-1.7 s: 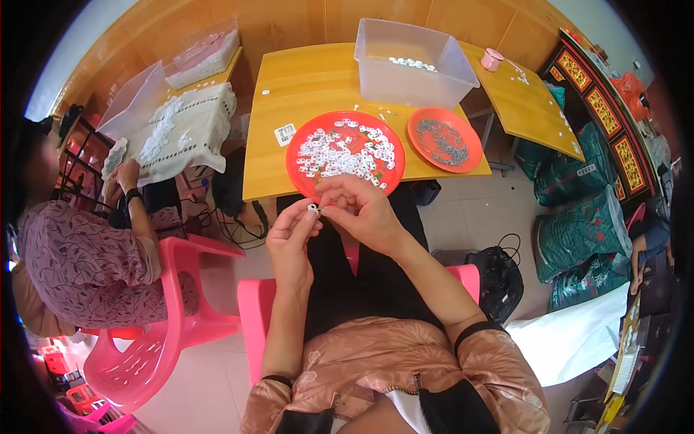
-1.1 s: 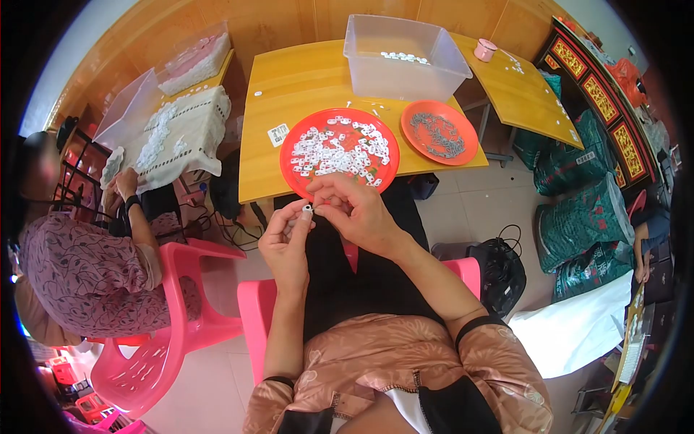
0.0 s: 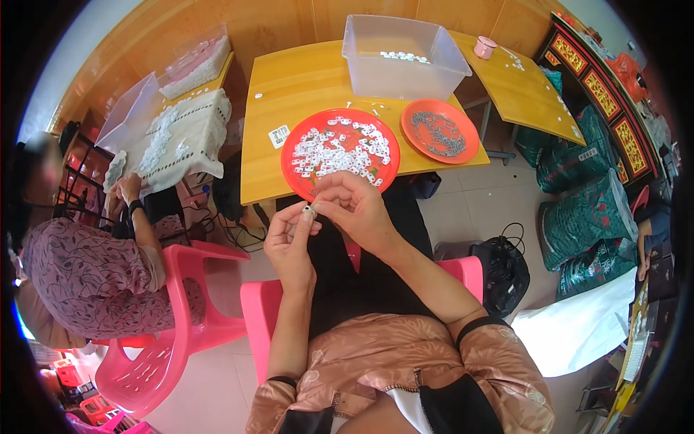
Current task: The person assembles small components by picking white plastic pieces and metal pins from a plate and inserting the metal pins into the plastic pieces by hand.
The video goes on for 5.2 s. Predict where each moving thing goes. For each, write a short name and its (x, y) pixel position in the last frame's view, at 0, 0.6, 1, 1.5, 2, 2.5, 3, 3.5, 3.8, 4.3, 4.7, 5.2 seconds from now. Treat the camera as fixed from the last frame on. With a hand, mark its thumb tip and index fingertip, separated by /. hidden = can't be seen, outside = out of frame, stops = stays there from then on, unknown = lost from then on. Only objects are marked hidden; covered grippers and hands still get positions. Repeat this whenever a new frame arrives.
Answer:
small white plastic piece: (308, 210) (308, 210) (306, 212) (295, 207) (294, 207) (303, 209) (313, 213) (321, 216) (323, 233) (315, 223) (306, 220) (311, 225)
small white plastic cap: hidden hidden hidden hidden hidden (319, 195) (324, 204) (327, 211) (326, 224) (317, 216) (308, 215) (312, 220)
left hand: (310, 213)/(305, 204) (310, 215)/(306, 206) (308, 215)/(304, 208) (296, 211)/(293, 202) (295, 212)/(291, 202) (304, 213)/(301, 203) (316, 217)/(311, 206) (324, 221)/(319, 207) (333, 235)/(335, 209) (320, 227)/(322, 206) (305, 222)/(313, 202) (304, 225)/(319, 201)
right hand: (323, 205)/(321, 189) (324, 208)/(323, 207) (319, 212)/(316, 211) (339, 123)/(340, 117) (332, 119)/(337, 120) (328, 191)/(326, 197) (335, 202)/(329, 205) (338, 211)/(334, 212) (337, 220)/(332, 225) (328, 219)/(327, 231) (316, 233)/(320, 221) (319, 235)/(332, 226)

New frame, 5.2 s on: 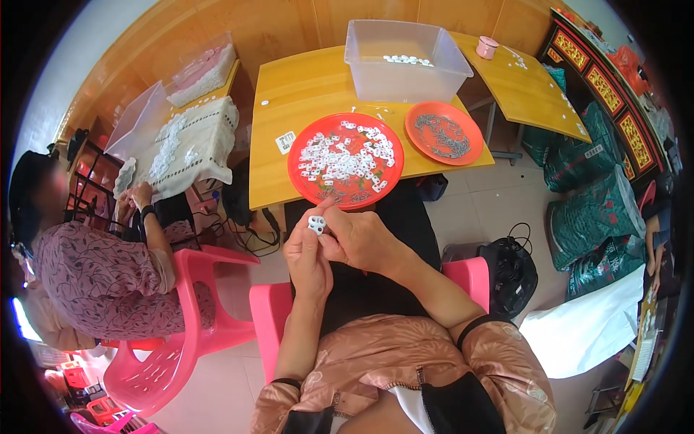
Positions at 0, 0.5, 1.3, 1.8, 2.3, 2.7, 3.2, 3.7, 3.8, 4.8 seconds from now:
small white plastic piece: hidden hidden hidden hidden hidden hidden hidden (322, 181) (318, 199) (309, 208)
left hand: (308, 227)/(323, 204) (308, 233)/(322, 209) (309, 226)/(321, 208) (313, 220)/(319, 203) (294, 214)/(297, 204) (306, 216)/(306, 208) (308, 218)/(308, 210) (308, 214)/(306, 201) (313, 213)/(310, 200) (305, 215)/(303, 205)
right hand: (324, 236)/(336, 227) (322, 238)/(336, 231) (320, 236)/(327, 225) (324, 215)/(324, 233) (370, 87)/(368, 104) (372, 131)/(375, 131) (345, 146)/(349, 143) (328, 177)/(329, 180) (325, 193)/(325, 199) (355, 181)/(357, 178)

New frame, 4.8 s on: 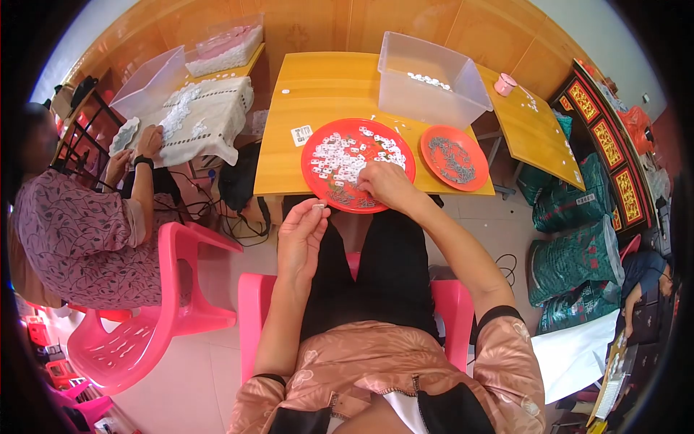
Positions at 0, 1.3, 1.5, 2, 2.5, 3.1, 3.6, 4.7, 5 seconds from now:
small white plastic piece: (322, 203) (335, 214) stops
left hand: (318, 209)/(316, 199) (336, 215)/(338, 208) (335, 214)/(337, 209) (331, 211)/(331, 209) (327, 212)/(332, 212) (325, 209)/(332, 210) (329, 212)/(334, 205) (329, 215)/(319, 196) (331, 215)/(324, 197)
right hand: (366, 186)/(368, 184) (345, 214)/(345, 218) (343, 212)/(342, 219) (341, 214)/(339, 217) (344, 209)/(347, 207) (344, 215)/(341, 210) (355, 199)/(351, 198) (347, 214)/(343, 203) (348, 211)/(347, 197)

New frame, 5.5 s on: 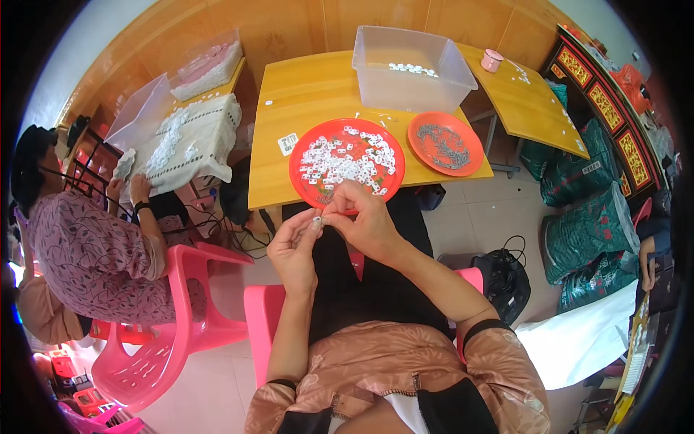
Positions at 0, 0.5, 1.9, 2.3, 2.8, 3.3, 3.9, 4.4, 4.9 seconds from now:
small white plastic piece: (318, 221) (316, 222) (311, 214) (308, 218) (324, 227) (323, 227) (328, 229) stops
small white plastic cap: hidden hidden hidden (322, 190) (336, 216) (334, 216) (333, 222) (337, 226) (332, 228)
left hand: (319, 223)/(311, 209) (316, 223)/(306, 210) (308, 218)/(303, 209) (306, 220)/(300, 210) (324, 228)/(317, 217) (321, 227)/(313, 218) (328, 232)/(317, 223) (335, 236)/(331, 219) (331, 239)/(318, 223)
right hand: (331, 215)/(347, 210) (331, 216)/(347, 213) (350, 161)/(347, 160) (332, 193)/(327, 184) (351, 219)/(340, 206) (345, 219)/(337, 207) (345, 225)/(339, 212) (350, 232)/(354, 211) (346, 234)/(363, 217)

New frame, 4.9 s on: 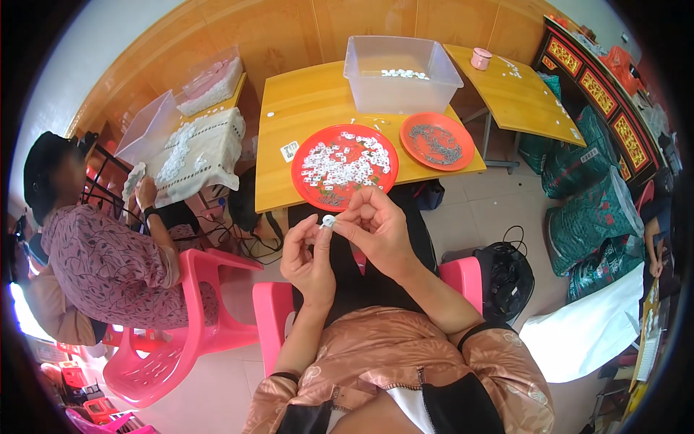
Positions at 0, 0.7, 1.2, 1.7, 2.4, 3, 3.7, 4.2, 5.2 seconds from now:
left hand: (329, 230)/(317, 217) (330, 227)/(326, 216) (321, 224)/(321, 220) (332, 224)/(331, 225) (341, 230)/(346, 214) (329, 228)/(336, 214) (317, 223)/(331, 207) (319, 230)/(336, 215) (327, 221)/(332, 208)
right hand: (342, 225)/(356, 209) (343, 220)/(359, 211) (337, 225)/(336, 205) (350, 220)/(349, 195) (353, 227)/(356, 202) (338, 225)/(339, 233) (331, 235)/(334, 216) (330, 239)/(338, 218) (338, 213)/(334, 234)

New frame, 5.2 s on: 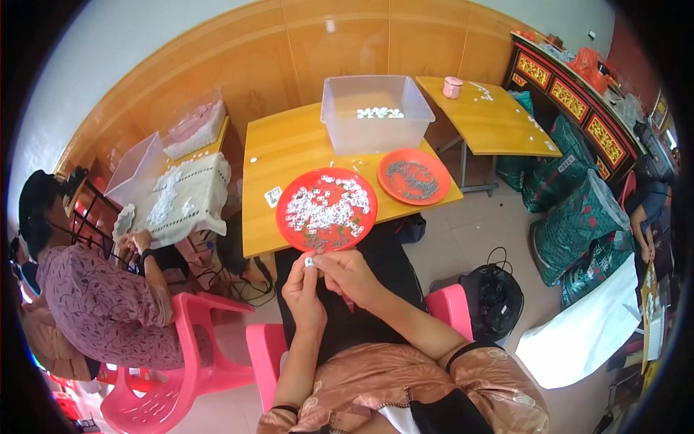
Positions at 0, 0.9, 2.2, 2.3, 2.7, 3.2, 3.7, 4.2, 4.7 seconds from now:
left hand: (312, 264)/(316, 252) (311, 258)/(313, 250) (319, 272)/(322, 270) (319, 272)/(322, 270) (284, 248)/(285, 246) (319, 225)/(319, 222) (337, 222)/(333, 219) (342, 229)/(337, 229) (331, 236)/(326, 231)
right hand: (322, 257)/(319, 276) (333, 254)/(331, 263) (342, 313)/(347, 308) (342, 312)/(346, 307) (344, 309)/(346, 306) (349, 308)/(349, 304) (349, 305)/(350, 301) (349, 308)/(350, 303) (347, 259)/(352, 252)

